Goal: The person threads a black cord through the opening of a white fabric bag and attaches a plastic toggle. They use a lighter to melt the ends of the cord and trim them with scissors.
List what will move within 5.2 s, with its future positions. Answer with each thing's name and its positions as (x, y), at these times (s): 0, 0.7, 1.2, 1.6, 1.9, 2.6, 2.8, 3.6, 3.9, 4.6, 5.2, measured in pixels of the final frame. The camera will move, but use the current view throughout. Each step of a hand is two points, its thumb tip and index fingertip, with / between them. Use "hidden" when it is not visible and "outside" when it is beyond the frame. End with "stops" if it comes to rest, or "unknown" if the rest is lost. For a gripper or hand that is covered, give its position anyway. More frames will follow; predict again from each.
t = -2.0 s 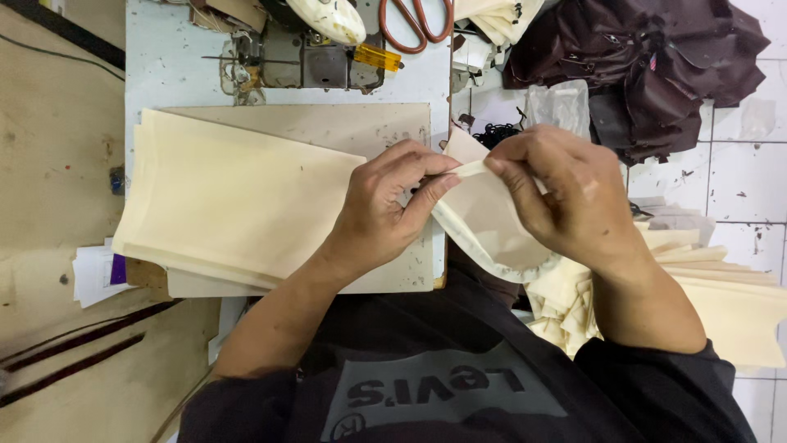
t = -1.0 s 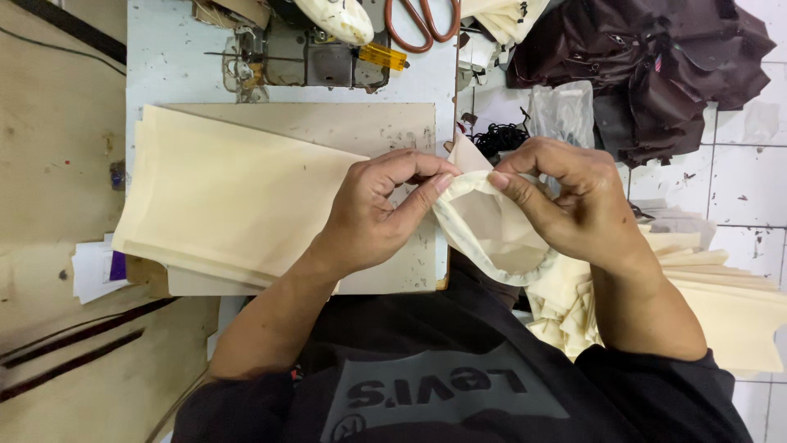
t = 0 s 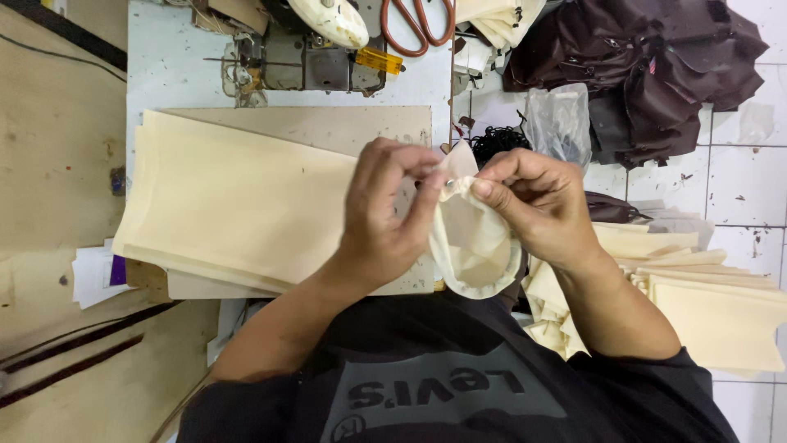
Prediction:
cream fabric bag: (475, 229) (512, 163) (465, 164) (506, 170) (455, 165) (477, 129) (482, 125) (466, 132) (463, 131) (397, 187) (411, 152)
black drawstring cord: (435, 192) (449, 190) (406, 152) (385, 149) (348, 153) (349, 172) (355, 168) (358, 171) (358, 174) (296, 160) (295, 149)
thin metal threading needle: hidden (408, 160) (367, 143) (318, 138) (329, 147) hidden hidden hidden hidden hidden hidden
left hand: (430, 170)/(440, 160) (390, 160)/(387, 169) (344, 147)/(347, 154) (298, 137)/(311, 146) (306, 142)/(314, 153) (330, 161)/(337, 168) (342, 155)/(351, 174) (346, 159)/(356, 178) (346, 159)/(355, 178) (277, 148)/(278, 143) (257, 143)/(239, 125)
right hand: (470, 187)/(474, 186) (598, 189)/(579, 157) (542, 170)/(525, 163) (583, 166)/(565, 139) (503, 210)/(490, 153) (355, 174)/(349, 155) (364, 167)/(358, 161) (367, 177)/(363, 168) (368, 177)/(364, 170) (345, 91)/(339, 114) (445, 181)/(437, 161)

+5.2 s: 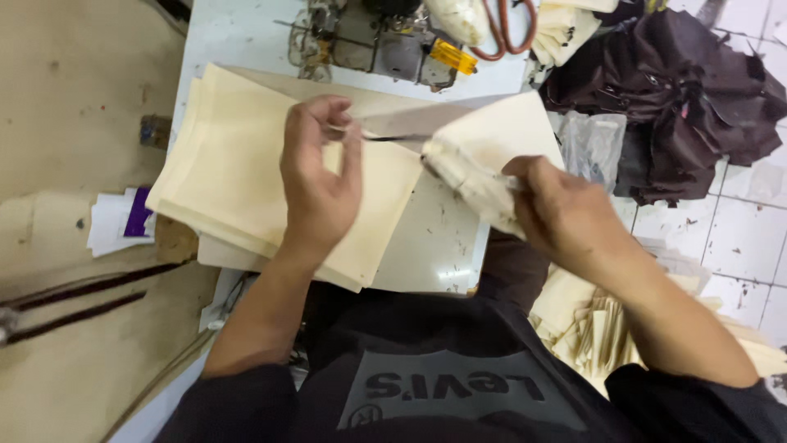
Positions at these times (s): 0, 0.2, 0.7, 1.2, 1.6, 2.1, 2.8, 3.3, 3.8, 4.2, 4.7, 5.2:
cream fabric bag: (492, 160) (512, 163) (562, 195) (571, 184) (539, 160) (440, 138) (497, 180) (481, 137) (418, 156) (389, 157) (365, 182) (324, 174)
black drawstring cord: (391, 138) (460, 169) (462, 178) (464, 189) (465, 293) (481, 222) (533, 215) (575, 204) (518, 211) (506, 185) (505, 190) (419, 230)
left hand: (353, 125)/(342, 103) (475, 181)/(502, 171) (471, 174)/(448, 160) (446, 178)/(438, 163) (453, 228)/(477, 212) (432, 226)/(417, 234) (386, 123)/(383, 131) (371, 115)/(410, 66) (282, 145)/(295, 127) (255, 234)/(307, 220) (230, 252)/(232, 251) (186, 197)/(186, 221)
right hand: (520, 195)/(518, 173) (551, 178)/(542, 173) (607, 218)/(625, 194) (640, 166)/(663, 146) (606, 88)/(570, 84) (453, 274)/(455, 178) (552, 249)/(534, 238) (541, 232)/(560, 208) (528, 222)/(530, 225) (518, 201)/(508, 198) (475, 226)/(496, 182) (445, 236)/(429, 206)

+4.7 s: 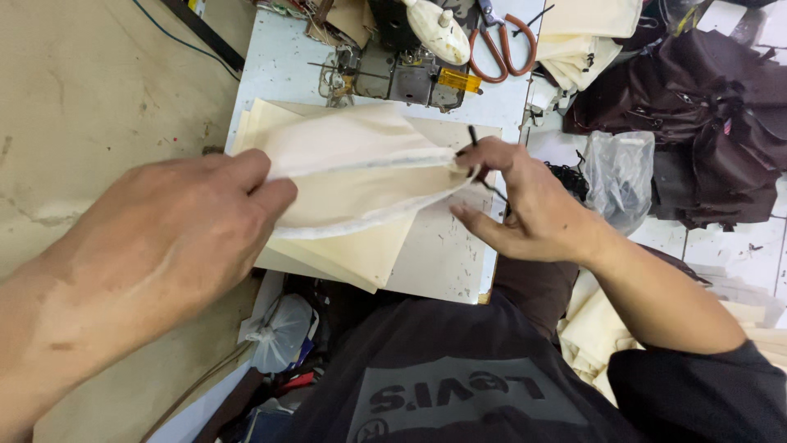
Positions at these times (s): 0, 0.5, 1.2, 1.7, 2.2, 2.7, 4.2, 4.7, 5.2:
cream fabric bag: (357, 166) (327, 165) (300, 143) (286, 144) (276, 142) (305, 132) (284, 114) (275, 113) (301, 130)
black drawstring cord: (480, 172) (410, 214) (409, 170) (393, 200) (397, 226) (435, 190) (444, 173) (427, 168) (439, 196)
left hand: (248, 224)/(250, 224) (217, 181)/(216, 198) (212, 173)/(218, 171) (174, 164)/(194, 149) (205, 165)/(207, 168) (197, 165)/(223, 172) (179, 131)/(128, 182) (170, 131)/(122, 181) (226, 142)/(176, 183)
right hand: (457, 207)/(469, 163) (430, 216)/(411, 186) (419, 177)/(425, 174) (441, 212)/(433, 216) (426, 259)/(418, 214) (401, 207)/(429, 173) (514, 191)/(501, 196) (525, 192)/(513, 197) (393, 245)/(378, 194)

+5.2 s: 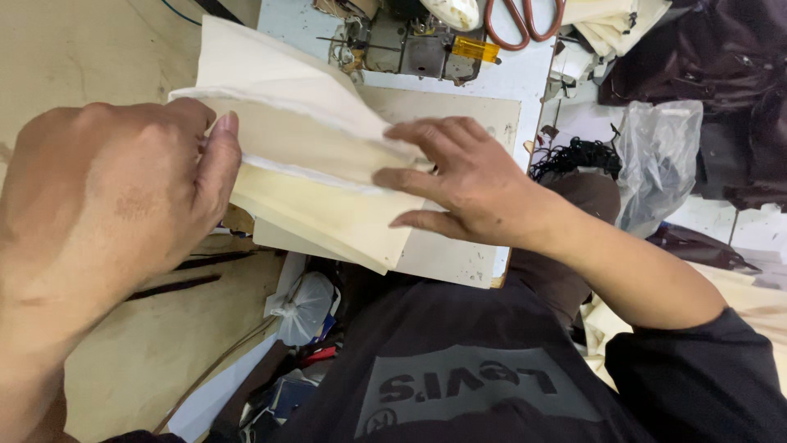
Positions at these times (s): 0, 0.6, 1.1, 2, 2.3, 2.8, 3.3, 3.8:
cream fabric bag: (295, 111) (260, 234) (353, 202) (378, 220) (371, 210) (383, 203) (395, 216) (396, 222)
black drawstring cord: (439, 179) (454, 231) (460, 131) (459, 122) (445, 116) (456, 105) (473, 124) (474, 132)
orange-handled scissors: (525, 17) (525, 17) (525, 17) (525, 17) outside (544, 120) (501, 201) (502, 211)
left hand: (218, 125)/(171, 168) (155, 260)/(129, 300) (282, 153)/(274, 149) (447, 131)/(446, 135) (426, 121)/(423, 132) (434, 115)/(437, 129) (448, 141)/(451, 153) (447, 152)/(449, 163)
right hand: (391, 230)/(375, 177) (458, 226)/(425, 229) (477, 136)/(460, 124) (468, 113)/(468, 101) (519, 24)/outside (522, 148)/(521, 105) (515, 226)/(483, 222) (504, 220)/(501, 221)

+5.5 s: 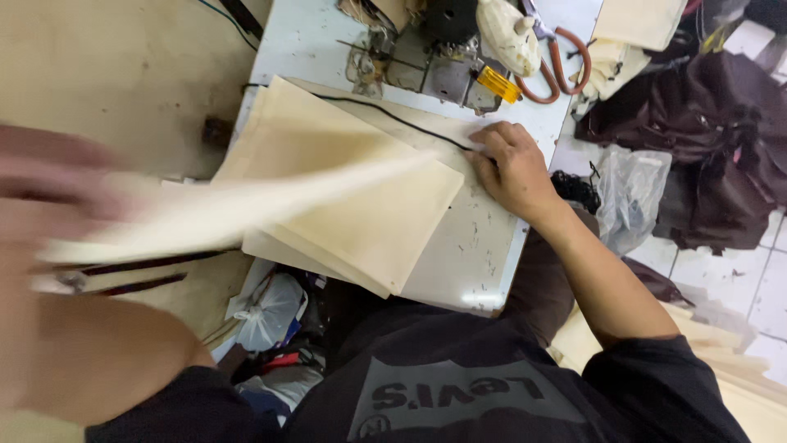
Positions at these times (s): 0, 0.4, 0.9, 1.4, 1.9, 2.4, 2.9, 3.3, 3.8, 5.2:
cream fabric bag: hidden (449, 273) (457, 269) (469, 264) (469, 266) (454, 264) (442, 237) (467, 182) (483, 190) (472, 252)
black drawstring cord: hidden (509, 212) (507, 214) (508, 213) (508, 221) (511, 213) (479, 193) (501, 205) (492, 220) (479, 193)
long black cord: (375, 108) (415, 129) stops
right hand: (471, 152)/(472, 145) (496, 228)/(514, 190) (505, 217)/(507, 203) (514, 210)/(511, 208) (510, 226)/(506, 214) (543, 198)/(543, 197) (512, 200)/(512, 195) (520, 221)/(520, 218) (506, 217)/(507, 218) (481, 186)/(475, 196)

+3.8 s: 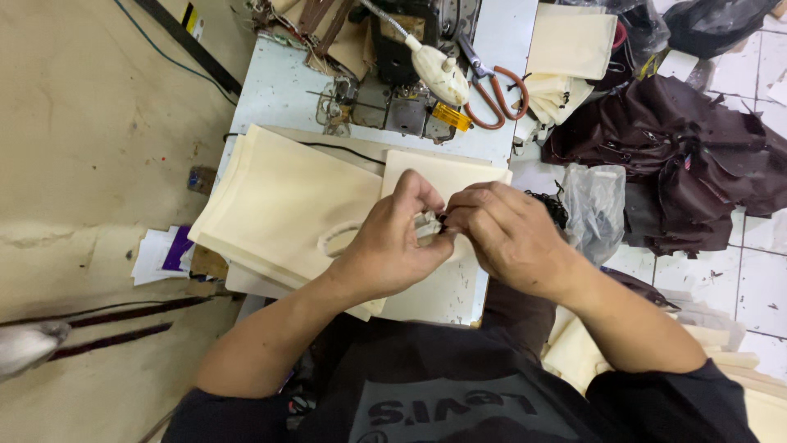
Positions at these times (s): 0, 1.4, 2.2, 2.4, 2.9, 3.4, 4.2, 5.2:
cream fabric bag: (430, 197) (433, 256) (443, 256) (440, 257) (433, 255) (437, 272) (429, 267) (438, 268)
black drawstring cord: (441, 223) (432, 203) (427, 200) (430, 201) (432, 204) (438, 216) hidden (439, 243)
left hand: (448, 236)/(435, 208) (423, 205)/(427, 190) (426, 207)/(429, 206) (423, 206)/(430, 202) (428, 215)/(430, 202) (426, 223)/(429, 215) (430, 226)/(427, 233) (424, 236)/(419, 250)
right hand: (450, 216)/(453, 219) (435, 198)/(431, 208) (440, 203)/(436, 199) (438, 205)/(436, 198) (439, 206)/(441, 209) (455, 209)/(453, 215) (448, 223)/(449, 226) (441, 243)/(444, 241)

